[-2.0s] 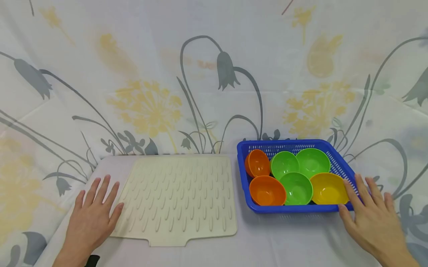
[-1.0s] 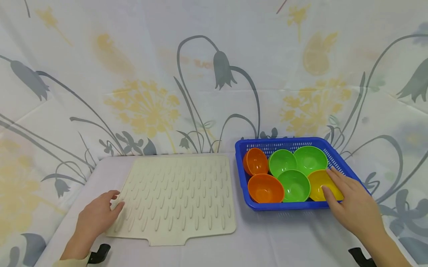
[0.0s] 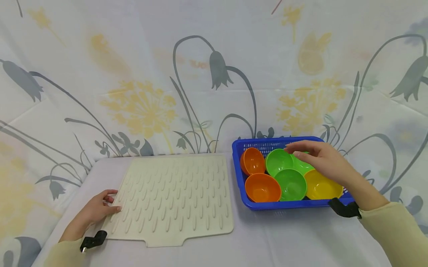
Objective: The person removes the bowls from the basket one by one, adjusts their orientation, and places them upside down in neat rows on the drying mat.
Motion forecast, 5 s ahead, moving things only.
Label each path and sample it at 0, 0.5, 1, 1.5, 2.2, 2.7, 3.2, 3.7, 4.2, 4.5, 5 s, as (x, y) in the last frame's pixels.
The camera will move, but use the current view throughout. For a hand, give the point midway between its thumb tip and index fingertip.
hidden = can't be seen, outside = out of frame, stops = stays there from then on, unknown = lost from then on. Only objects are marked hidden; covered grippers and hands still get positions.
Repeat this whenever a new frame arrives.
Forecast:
orange plastic bowl: (253, 162) (253, 162) (253, 162) (253, 162) (254, 164) (253, 164) (255, 154) (257, 157) (258, 169) (255, 176) (244, 190)
left hand: (122, 199) (123, 199) (122, 199) (122, 198) (122, 199) (122, 198) (122, 199) (119, 194) (138, 178) (160, 179) (200, 191)
right hand: (290, 152) (272, 141) (262, 142) (254, 147) (252, 152) (252, 151) (258, 139) (262, 143) (264, 153) (261, 160) (250, 172)

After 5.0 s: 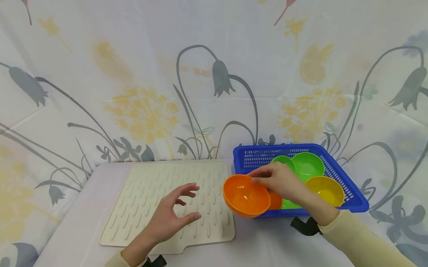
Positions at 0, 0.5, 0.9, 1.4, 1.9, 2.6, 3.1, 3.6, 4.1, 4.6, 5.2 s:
orange plastic bowl: (246, 197) (234, 200) (231, 201) (222, 195) (219, 198) (220, 198) (217, 197) (212, 188) (214, 196) (208, 202) (181, 186)
left hand: (201, 197) (221, 201) (224, 198) (214, 195) (212, 197) (206, 192) (204, 190) (200, 187) (204, 197) (199, 200) (180, 187)
right hand: (252, 179) (242, 183) (241, 184) (241, 181) (238, 192) (239, 198) (234, 206) (230, 200) (228, 191) (220, 195) (195, 182)

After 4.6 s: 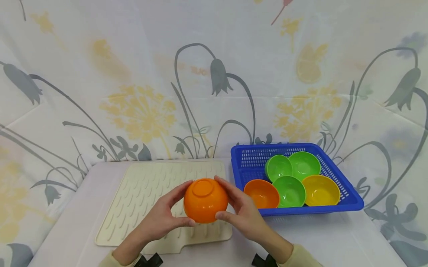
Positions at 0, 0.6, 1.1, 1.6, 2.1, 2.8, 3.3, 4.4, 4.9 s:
orange plastic bowl: (205, 201) (179, 185) (159, 179) (150, 176) (143, 173) stops
left hand: (197, 199) (177, 186) (155, 179) (145, 177) (139, 173) stops
right hand: (218, 193) (193, 181) (172, 175) (162, 172) (156, 170) (157, 173) (159, 164) (238, 153) (255, 165)

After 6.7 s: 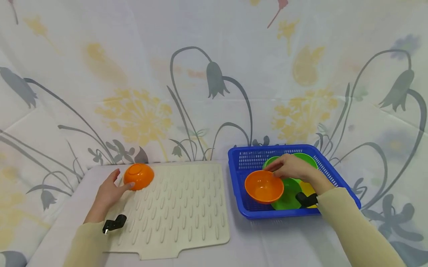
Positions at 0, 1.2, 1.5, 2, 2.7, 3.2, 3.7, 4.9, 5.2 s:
orange plastic bowl: (264, 187) (236, 209) (228, 215) (223, 215) (218, 214) (217, 216) (217, 215) (211, 209) (207, 210)
left hand: (129, 176) (212, 206) (221, 211) (215, 210) (213, 216) (210, 218) (212, 222) (204, 208) (202, 208)
right hand: (269, 173) (249, 192) (241, 198) (239, 195) (237, 199) (236, 198) (232, 201) (224, 206) (218, 208)

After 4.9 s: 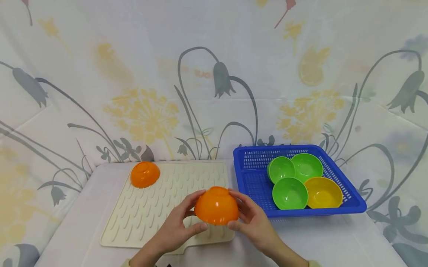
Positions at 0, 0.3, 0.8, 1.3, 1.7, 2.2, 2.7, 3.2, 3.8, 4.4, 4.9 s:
orange plastic bowl: (217, 207) (212, 208) (201, 194) (189, 180) (183, 175) (179, 174) stops
left hand: (209, 205) (207, 205) (198, 193) (186, 180) (180, 175) (175, 174) stops
right hand: (229, 204) (223, 206) (213, 194) (200, 179) (194, 174) (189, 175) (190, 174) (190, 171) (192, 169) (238, 154) (272, 159)

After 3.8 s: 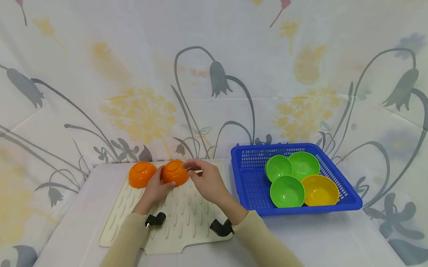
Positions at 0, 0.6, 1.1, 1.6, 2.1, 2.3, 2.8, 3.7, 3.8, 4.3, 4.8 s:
green plastic bowl: (288, 192) (288, 192) (288, 192) (288, 192) (289, 192) (288, 190) (283, 182) (249, 208) (243, 215) (232, 226) (226, 226)
left hand: (172, 173) (173, 173) (172, 173) (172, 173) (173, 173) (170, 170) (170, 172) (210, 204) (219, 212) (221, 221) (217, 223)
right hand: (189, 168) (235, 153) (269, 158) (286, 173) (288, 176) (289, 175) (286, 167) (256, 188) (252, 194) (245, 205) (240, 204)

